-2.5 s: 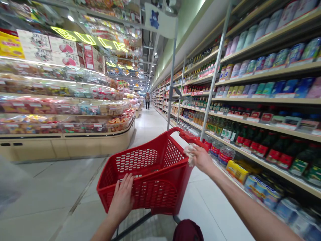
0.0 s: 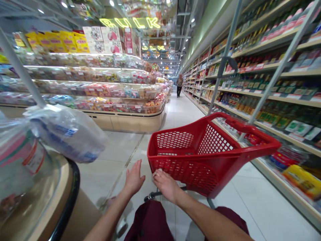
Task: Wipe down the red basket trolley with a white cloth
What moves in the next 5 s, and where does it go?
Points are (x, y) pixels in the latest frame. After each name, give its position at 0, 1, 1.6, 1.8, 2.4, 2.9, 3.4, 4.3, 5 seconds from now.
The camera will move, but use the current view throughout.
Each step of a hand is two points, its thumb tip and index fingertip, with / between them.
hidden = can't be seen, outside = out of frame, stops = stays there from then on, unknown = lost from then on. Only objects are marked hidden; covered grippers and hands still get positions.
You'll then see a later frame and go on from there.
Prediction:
red basket trolley: (198, 159) (196, 158) (192, 152) (190, 148) (190, 151) stops
white cloth: (157, 174) (188, 178) (203, 168) (204, 160) (217, 164) (242, 147) (234, 165) (253, 138) (256, 134)
left hand: (141, 175)/(141, 160) (165, 171)/(168, 153) (177, 169)/(182, 152) (181, 168)/(185, 152) (184, 170)/(188, 152) (184, 170)/(188, 151) (184, 170)/(189, 152) (186, 170)/(189, 152) (187, 169)/(191, 152)
right hand: (153, 178)/(149, 177) (187, 177)/(182, 174) (206, 176)/(198, 169) (208, 175)/(201, 168) (224, 171)/(215, 163) (247, 166)/(237, 156) (251, 164)/(241, 155) (254, 143)/(243, 136) (264, 141)/(251, 135)

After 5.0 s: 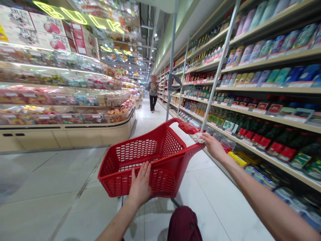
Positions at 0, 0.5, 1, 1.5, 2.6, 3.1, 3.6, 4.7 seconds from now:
red basket trolley: (147, 165) (146, 162) (150, 161) (150, 161) (158, 162) (159, 162) (160, 158) (159, 162)
white cloth: (198, 138) (175, 152) (188, 143) (171, 153) (166, 161) (148, 166) (121, 174) (141, 170)
left hand: (145, 185)/(149, 165) (147, 185)/(149, 165) (149, 183)/(152, 164) (141, 185)/(143, 166) (163, 165)/(165, 157) (142, 176)/(150, 167) (122, 181)/(131, 171) (136, 179)/(143, 171)
right hand: (202, 143)/(195, 139) (188, 149)/(181, 147) (189, 149)/(183, 145) (181, 155)/(174, 151) (177, 164)/(170, 151) (170, 167)/(162, 158) (168, 168)/(162, 160) (165, 169)/(160, 162)

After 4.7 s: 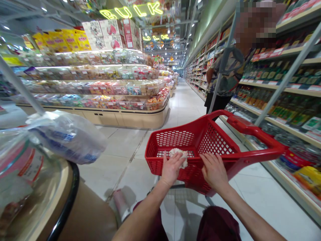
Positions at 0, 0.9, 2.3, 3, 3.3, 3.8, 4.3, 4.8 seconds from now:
red basket trolley: (198, 155) (197, 157) (196, 155) (194, 152) (186, 150) (180, 144) (171, 136) (157, 143)
white cloth: (179, 157) (156, 157) (169, 156) (186, 154) (152, 153) (142, 152) (168, 164) (158, 169)
left hand: (174, 164)/(181, 160) (160, 163)/(166, 156) (164, 165)/(170, 159) (182, 161)/(189, 156) (151, 160)/(158, 153) (138, 160)/(145, 154) (171, 175)/(172, 167) (155, 178)/(160, 171)
right hand: (205, 164)/(200, 156) (202, 166)/(196, 157) (203, 165)/(197, 154) (205, 158)/(199, 153) (198, 160)/(192, 153) (188, 145)/(188, 145) (177, 148)/(176, 150) (168, 147)/(170, 140)

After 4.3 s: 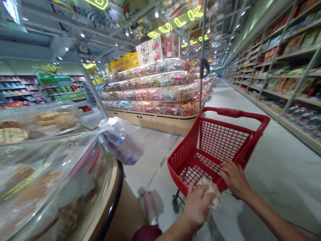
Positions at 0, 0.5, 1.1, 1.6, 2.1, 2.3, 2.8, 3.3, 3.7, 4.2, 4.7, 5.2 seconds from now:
red basket trolley: (213, 153) (194, 158) (181, 155) (185, 154) (195, 158) (198, 162) (203, 163) (206, 165) (208, 167) (215, 176) (213, 174) (213, 175)
white cloth: (209, 191) (195, 194) (166, 177) (171, 175) (199, 192) (166, 180) (198, 192) (205, 196) (195, 192) (203, 194) (228, 200) (251, 219)
left hand: (213, 209)/(215, 197) (192, 205)/(199, 197) (170, 186)/(176, 182) (176, 185)/(181, 180) (191, 203)/(200, 200) (176, 194)/(183, 189) (192, 201)/(201, 197) (199, 205)/(209, 201) (194, 203)/(204, 199) (198, 200)/(204, 189) (198, 202)/(203, 188) (195, 198)/(196, 199)
right hand: (221, 172)/(220, 174) (209, 166)/(210, 157) (198, 156)/(199, 148) (204, 156)/(205, 148) (216, 167)/(218, 156) (221, 169)/(222, 157) (229, 171)/(230, 160) (235, 179)/(233, 168) (238, 186)/(235, 175) (232, 205)/(229, 186) (225, 212)/(222, 191) (245, 220)/(230, 203)

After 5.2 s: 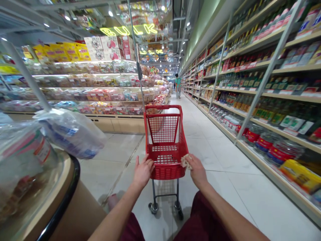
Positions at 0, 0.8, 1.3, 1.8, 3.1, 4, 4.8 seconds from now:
white cloth: (186, 162) (182, 162) (173, 164) (171, 165) (183, 173) (159, 167) (165, 164)
left hand: (154, 164)/(155, 166) (157, 164)/(158, 165) (164, 166)/(168, 161) (158, 170)/(163, 163) (149, 169)/(156, 161) (150, 170)/(158, 160) (152, 172)/(158, 160)
right hand: (183, 165)/(176, 159) (184, 164)/(177, 156) (182, 165)/(176, 154) (171, 170)/(166, 161) (186, 176)/(179, 172) (161, 180)/(157, 177) (163, 167)/(158, 159)

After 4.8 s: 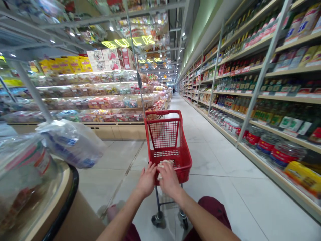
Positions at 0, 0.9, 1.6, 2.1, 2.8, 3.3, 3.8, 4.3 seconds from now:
white cloth: (164, 169) (180, 171) (185, 166) (186, 165) (189, 163) (179, 171) (194, 166) (200, 163)
left hand: (151, 178)/(158, 165) (155, 181)/(161, 167) (159, 184)/(165, 167) (162, 186)/(166, 167) (167, 187)/(170, 168) (166, 179)/(168, 167) (162, 179)/(167, 165) (173, 176)/(177, 168)
right hand: (161, 173)/(156, 165) (184, 171)/(176, 164) (187, 171)/(179, 162) (193, 170)/(186, 159) (191, 170)/(183, 161) (192, 173)/(183, 163) (194, 173)/(186, 162) (208, 165)/(199, 157)

